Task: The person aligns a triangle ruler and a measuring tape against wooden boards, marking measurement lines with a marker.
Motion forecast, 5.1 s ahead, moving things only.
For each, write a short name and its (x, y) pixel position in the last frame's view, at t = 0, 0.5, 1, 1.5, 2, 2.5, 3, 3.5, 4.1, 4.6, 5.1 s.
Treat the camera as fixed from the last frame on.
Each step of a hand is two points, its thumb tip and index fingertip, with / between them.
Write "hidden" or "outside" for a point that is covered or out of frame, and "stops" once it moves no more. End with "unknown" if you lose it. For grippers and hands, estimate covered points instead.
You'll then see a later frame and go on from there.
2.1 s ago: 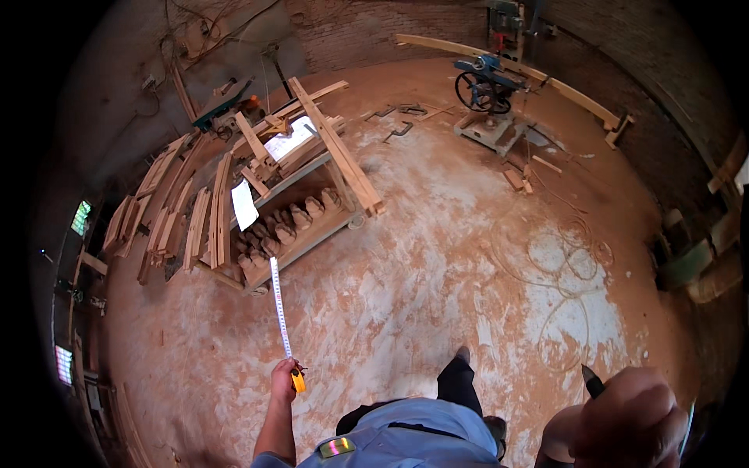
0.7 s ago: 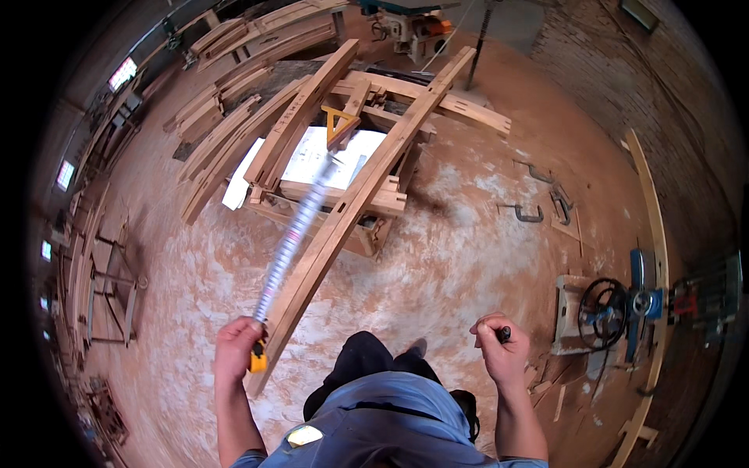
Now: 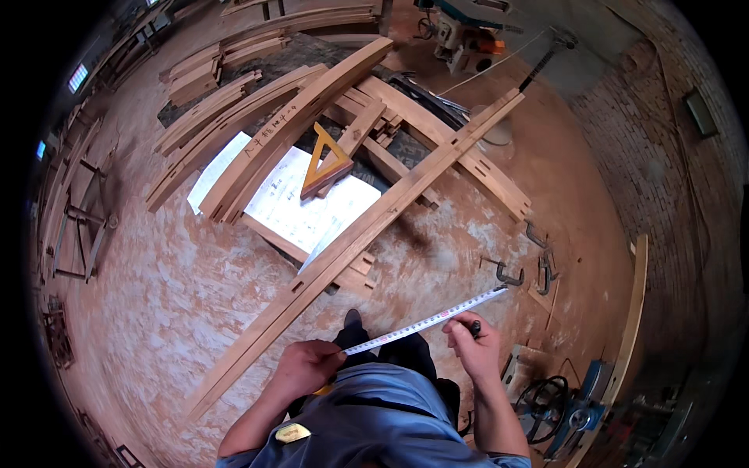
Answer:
yellow tape measure: (324, 380) (405, 327) (424, 261) (419, 239) (399, 251) (422, 210) (415, 216) stops
black marker pen: (474, 329) (493, 233) (498, 195) (492, 163) (517, 148) (497, 122) (477, 127) stops
left hand: (341, 358)/(338, 357) (403, 304)/(399, 306) (423, 257)/(415, 257) (405, 232)/(398, 237) (393, 227)/(386, 234) (395, 221)/(389, 227) stops
right hand: (450, 324)/(449, 316) (476, 230)/(475, 238) (484, 180)/(485, 188) (477, 149)/(478, 158) (510, 128)/(504, 142) (489, 122)/(489, 122) (466, 127)/(462, 129) stops

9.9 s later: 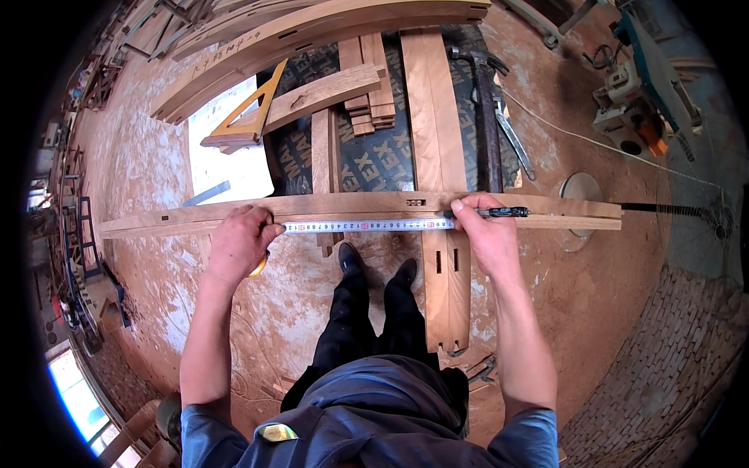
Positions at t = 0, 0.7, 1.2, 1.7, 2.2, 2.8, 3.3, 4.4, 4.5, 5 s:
black marker pen: (483, 212) (483, 211) (541, 289) (493, 349) (501, 326) (496, 324) (506, 322) (487, 209) stops
right hand: (453, 205)/(456, 211) (456, 201)/(456, 208) (529, 273)/(525, 266) (485, 342)/(486, 341) (491, 320)/(496, 318) (485, 320)/(490, 316) (498, 314)/(502, 313) (458, 196)/(456, 199) stops

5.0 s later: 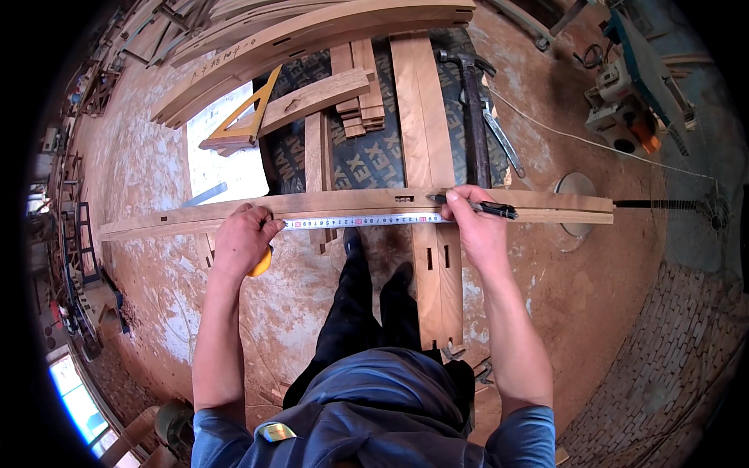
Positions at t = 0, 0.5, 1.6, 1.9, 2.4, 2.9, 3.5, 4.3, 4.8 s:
right hand: (449, 194)/(445, 198) (448, 194)/(445, 201) (444, 197)/(445, 206) (442, 199)/(445, 207) (438, 201)/(443, 210) (436, 201)/(441, 209) (436, 201)/(440, 210) (438, 200)/(441, 207) (429, 200)/(434, 205)

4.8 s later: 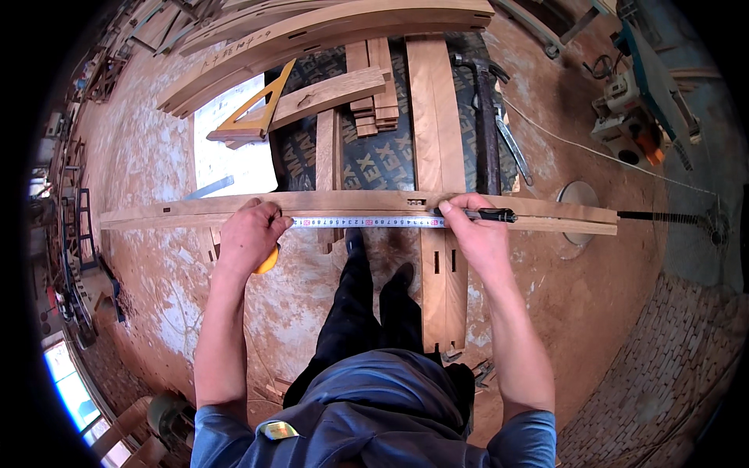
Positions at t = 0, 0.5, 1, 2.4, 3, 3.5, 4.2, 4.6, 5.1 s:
yellow tape measure: (267, 259) (266, 258) (266, 258) (266, 258) (267, 258) (263, 257) (272, 340) (209, 347) (160, 326)
black marker pen: (474, 214) (448, 208) (445, 209) (444, 209) (444, 210) (436, 207) (468, 319) (380, 333) (279, 316)
left hand: (287, 222)/(273, 223) (288, 222)/(274, 223) (289, 221)/(273, 223) (289, 223)/(274, 224) (289, 222)/(274, 222) (274, 222)/(263, 222) (291, 307)/(288, 306) (235, 327)/(235, 323) (176, 307)/(177, 303)
right hand: (441, 204)/(444, 209) (418, 201)/(420, 207) (411, 206)/(415, 214) (410, 209)/(415, 214) (410, 209)/(415, 214) (403, 204)/(405, 204) (460, 301)/(462, 287) (381, 332)/(364, 316) (278, 304)/(262, 293)

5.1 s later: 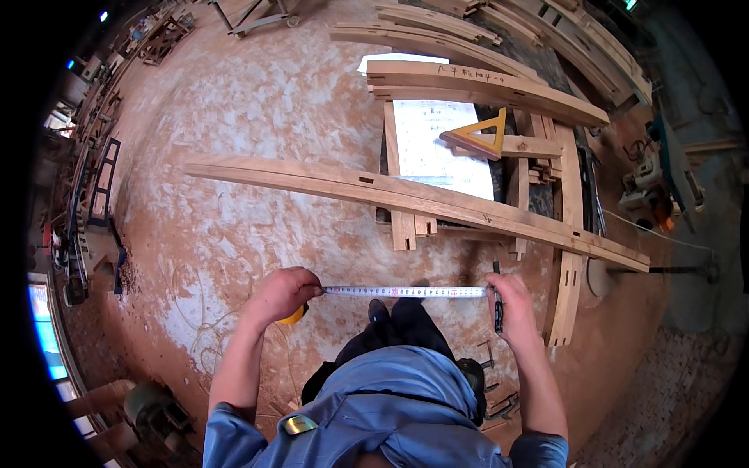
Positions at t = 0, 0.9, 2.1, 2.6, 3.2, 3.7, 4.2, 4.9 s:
yellow tape measure: (293, 312) (273, 231) (267, 210) (270, 211) stops
black marker pen: (497, 301) (439, 251) (406, 213) (415, 216) (431, 203) (428, 197) stops
left hand: (317, 293)/(316, 289) (296, 217)/(293, 216) (281, 193)/(276, 191) (291, 194)/(285, 194) stops
right hand: (491, 293)/(489, 280) (430, 245)/(432, 228) (407, 215)/(407, 192) (409, 212)/(413, 192) (412, 191)/(414, 183) (405, 184)/(402, 186) (402, 186)/(401, 191) (399, 187)/(399, 195)

